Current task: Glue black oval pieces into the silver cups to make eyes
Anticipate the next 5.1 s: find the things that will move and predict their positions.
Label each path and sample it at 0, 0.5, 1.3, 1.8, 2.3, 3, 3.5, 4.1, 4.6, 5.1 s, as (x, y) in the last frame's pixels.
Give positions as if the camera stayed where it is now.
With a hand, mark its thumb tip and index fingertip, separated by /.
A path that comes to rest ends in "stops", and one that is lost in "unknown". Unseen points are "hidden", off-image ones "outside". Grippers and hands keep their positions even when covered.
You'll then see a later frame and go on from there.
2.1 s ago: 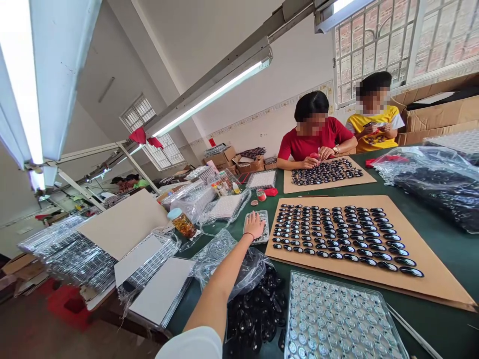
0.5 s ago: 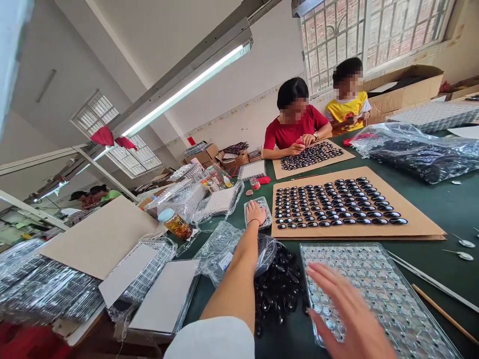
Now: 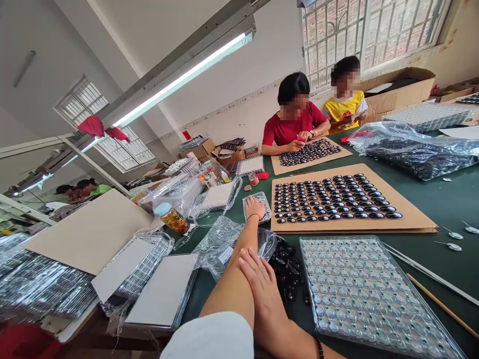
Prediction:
left hand: (264, 203)/(257, 198) (263, 204)/(257, 198) (263, 203)/(255, 198) (263, 200)/(255, 194) (253, 192)/(249, 189) (256, 188)/(251, 187) (272, 185)/(267, 182) (340, 181)/(342, 175) (441, 208)/(450, 202) unknown

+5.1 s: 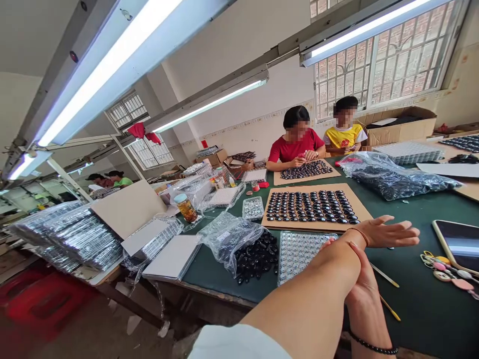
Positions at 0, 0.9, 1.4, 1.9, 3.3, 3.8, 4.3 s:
wooden applicator stick: (388, 306) (388, 306) (388, 306) (388, 306) (388, 306) (373, 256) (350, 214)
right hand: (346, 245)/(334, 238) (351, 245)/(351, 242) (362, 244)/(354, 238) (334, 246)/(329, 247) (329, 270)/(327, 275) (370, 264)/(378, 274) (337, 214)/(341, 224)

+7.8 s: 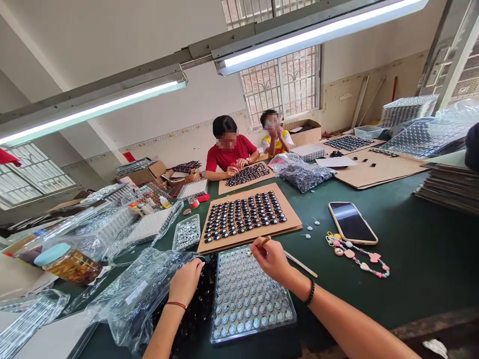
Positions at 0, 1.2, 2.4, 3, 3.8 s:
wooden applicator stick: (260, 244) (256, 265) (253, 276) (248, 285) (255, 234)
black oval piece with silver center: hidden (235, 272) (237, 275) (232, 273) (246, 237)
left hand: (202, 262)/(202, 269) (242, 276)/(244, 269) (243, 278)/(246, 270) (238, 270)/(244, 269) (249, 239)/(251, 232)
right hand: (253, 245)/(255, 253) (243, 267)/(242, 274) (243, 275)/(242, 281) (239, 278)/(241, 284) (251, 245)/(249, 239)

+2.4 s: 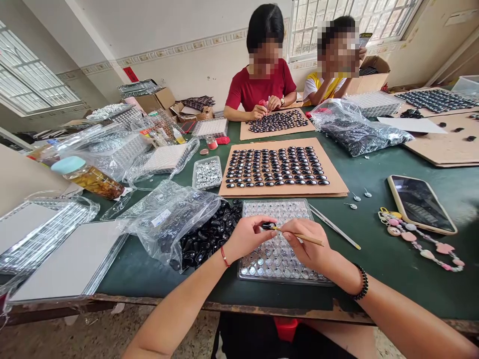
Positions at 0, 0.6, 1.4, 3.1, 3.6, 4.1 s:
wooden applicator stick: (301, 236) (293, 244) (298, 190) (363, 161) hidden hidden
black oval piece with silver center: (268, 226) (264, 224) (286, 191) (342, 166) hidden hidden
black oval piece: hidden hidden hidden (255, 215) (226, 196) (232, 205)
left hand: (279, 233)/(277, 224) (274, 224)/(277, 223) (294, 195)/(293, 186) (258, 225)/(256, 207) (228, 201)/(222, 187) (237, 195)/(236, 190)
right hand: (288, 233)/(282, 237) (282, 235)/(280, 239) (291, 201)/(289, 193) (346, 169)/(345, 167) unknown

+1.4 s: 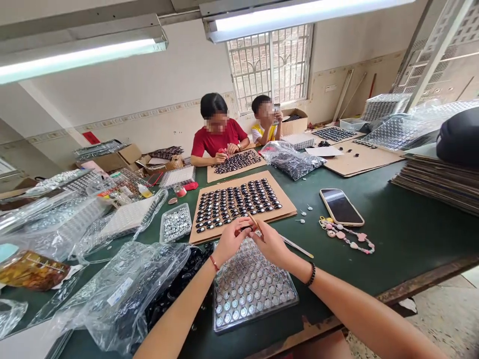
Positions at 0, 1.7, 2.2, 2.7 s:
wooden applicator stick: (254, 222) (297, 188) hidden hidden
black oval piece with silver center: (245, 225) (287, 194) hidden hidden
black oval piece: hidden (224, 256) (196, 245) (202, 253)
left hand: (250, 228)/(251, 220) (228, 265)/(224, 247) (199, 249)/(192, 236) (206, 240)/(204, 236)
right hand: (251, 233)/(249, 227) (289, 195)/(290, 194) unknown

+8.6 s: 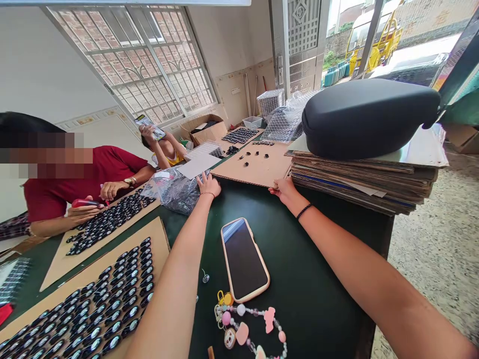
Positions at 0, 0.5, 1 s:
cardboard sheet with a few black pieces: (256, 165) (251, 167) (247, 171)

